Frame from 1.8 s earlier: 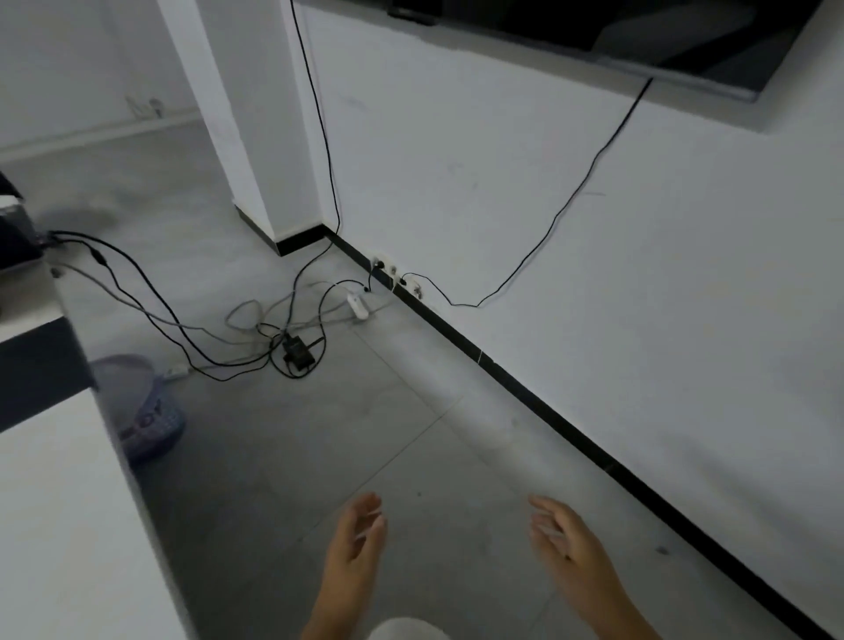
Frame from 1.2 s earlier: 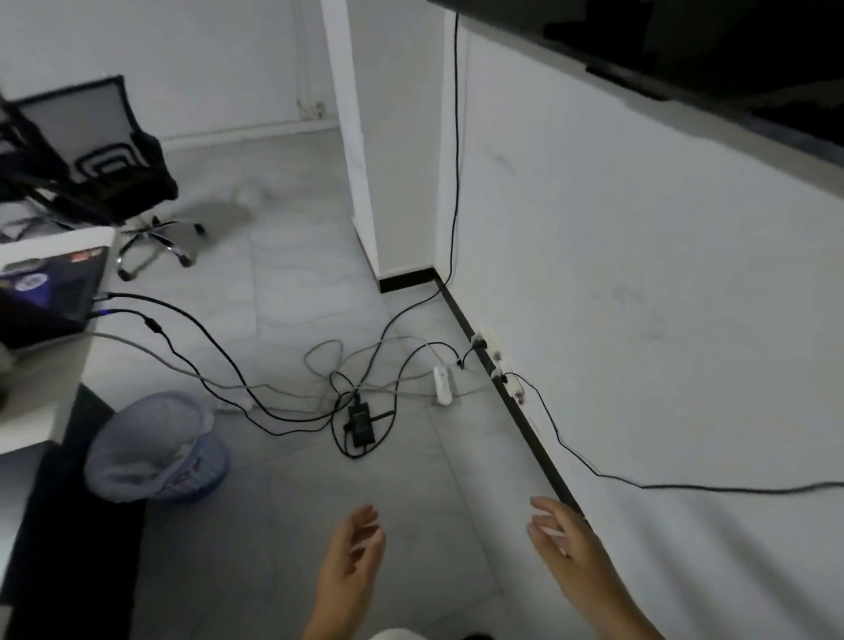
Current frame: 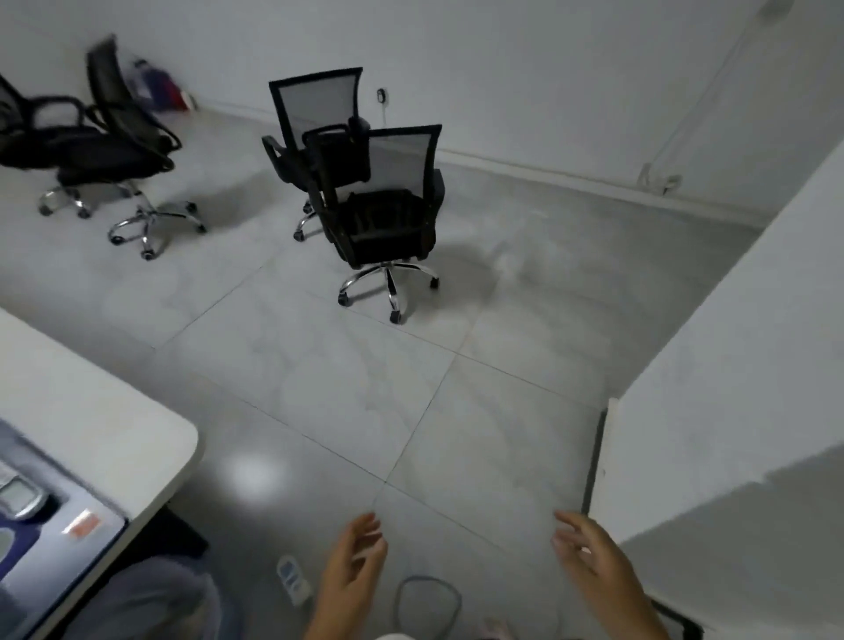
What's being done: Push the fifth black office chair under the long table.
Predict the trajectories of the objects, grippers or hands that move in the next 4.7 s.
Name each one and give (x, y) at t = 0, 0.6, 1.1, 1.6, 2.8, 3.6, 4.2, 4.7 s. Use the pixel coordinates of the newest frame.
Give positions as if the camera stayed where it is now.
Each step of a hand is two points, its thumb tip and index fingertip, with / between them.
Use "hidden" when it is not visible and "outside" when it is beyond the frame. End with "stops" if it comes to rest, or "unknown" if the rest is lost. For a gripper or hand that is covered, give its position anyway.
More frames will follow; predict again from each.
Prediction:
black mesh office chair: (385, 222) (385, 222) (385, 222) (385, 222) (385, 222) (378, 224) (382, 212) (369, 208)
left hand: (377, 546)/(377, 522) (276, 306)/(267, 297) (204, 259)/(194, 254) (144, 243)/(131, 232) (218, 124)/(220, 120) (331, 110)/(336, 109) (333, 120)/(342, 124) (290, 130)/(316, 130)
right hand: (537, 549)/(540, 525) (365, 282)/(359, 271) (262, 217)/(253, 208) (182, 205)/(171, 197) (261, 134)/(268, 135) (347, 134)/(349, 148) (301, 134)/(305, 132) (274, 145)/(279, 144)

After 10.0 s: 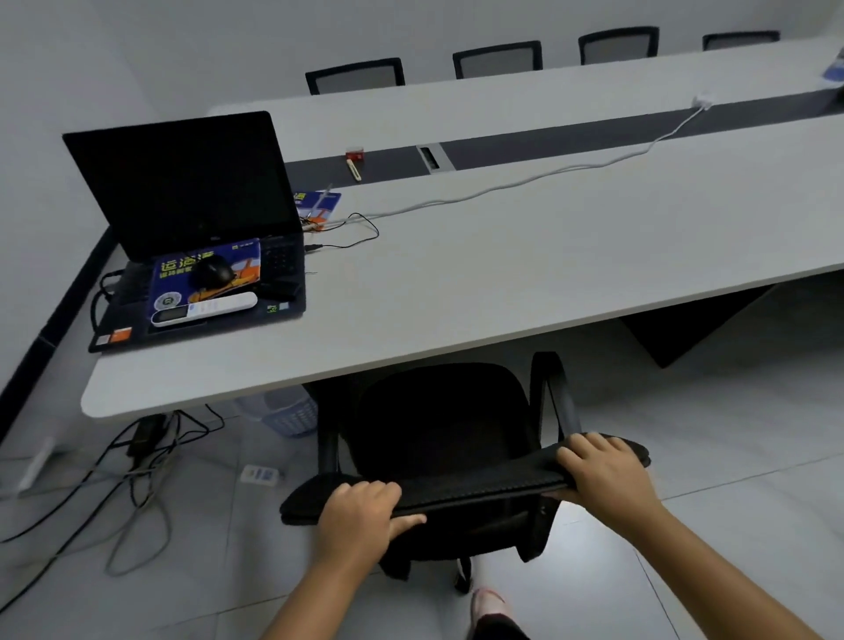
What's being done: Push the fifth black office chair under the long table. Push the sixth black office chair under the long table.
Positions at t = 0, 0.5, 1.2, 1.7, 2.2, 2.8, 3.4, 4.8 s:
black mesh office chair: (446, 462) (452, 424) (444, 414) (436, 395) stops
left hand: (430, 500)/(387, 519) (437, 408)/(402, 423) (427, 356)/(402, 382) (484, 512)/(502, 503) outside unknown
right hand: (544, 482)/(565, 468) (533, 381)/(553, 374) (519, 368)/(536, 344) (530, 537)/(545, 504) unknown

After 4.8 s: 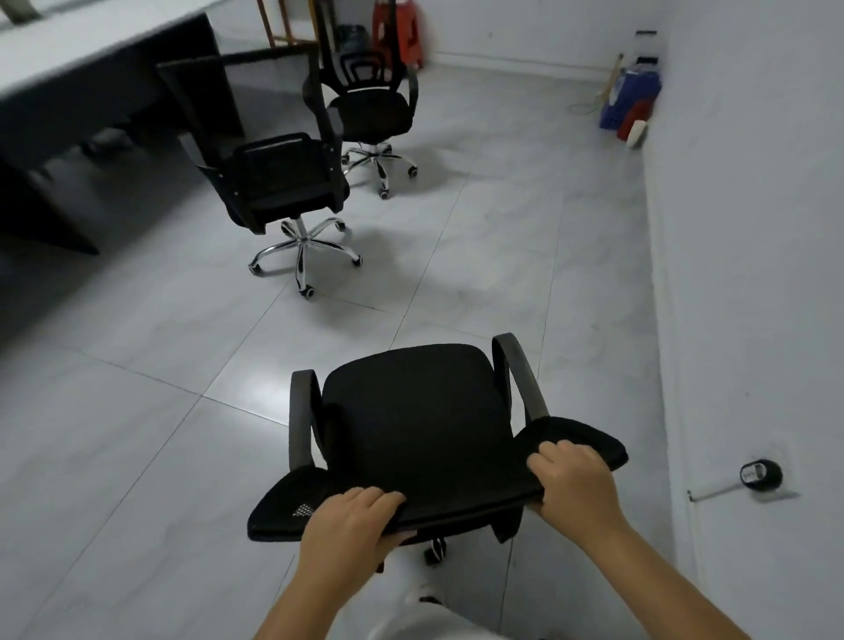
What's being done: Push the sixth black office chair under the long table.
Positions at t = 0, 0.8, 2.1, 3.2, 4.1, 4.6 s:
black mesh office chair: (422, 449) (452, 479) (153, 353) outside outside outside
left hand: (416, 532)/(405, 521) (543, 543)/(506, 571) (117, 352)/(106, 387) outside outside outside
right hand: (518, 508)/(540, 488) (579, 442)/(593, 418) (170, 284)/(209, 279) outside outside outside

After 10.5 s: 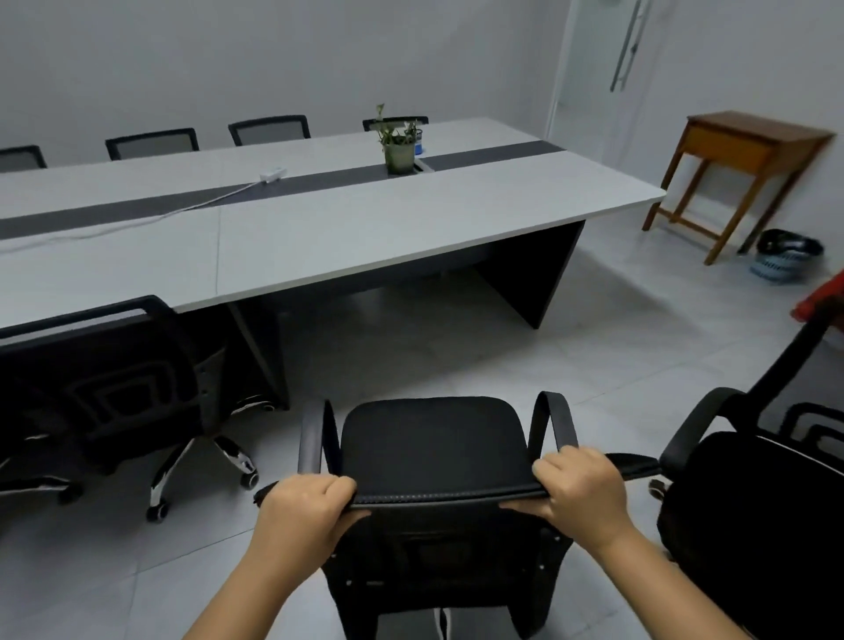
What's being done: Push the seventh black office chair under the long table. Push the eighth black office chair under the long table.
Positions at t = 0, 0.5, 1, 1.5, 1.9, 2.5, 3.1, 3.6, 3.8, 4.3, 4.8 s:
black mesh office chair: (442, 508) (410, 404) (379, 326) (342, 281) (324, 267) (333, 237) hidden hidden hidden hidden hidden
left hand: (372, 484)/(341, 505) (357, 353)/(334, 385) (337, 268)/(319, 300) (300, 228)/(283, 257) (288, 230)/(268, 248) (381, 259)/(388, 248) (490, 450)/(504, 445) outside outside outside outside
right hand: (496, 483)/(553, 490) (446, 354)/(480, 353) (403, 285)/(425, 269) (352, 231)/(375, 232) (335, 219)/(363, 227) (399, 258)/(408, 246) (433, 551)/(469, 595) outside outside outside outside

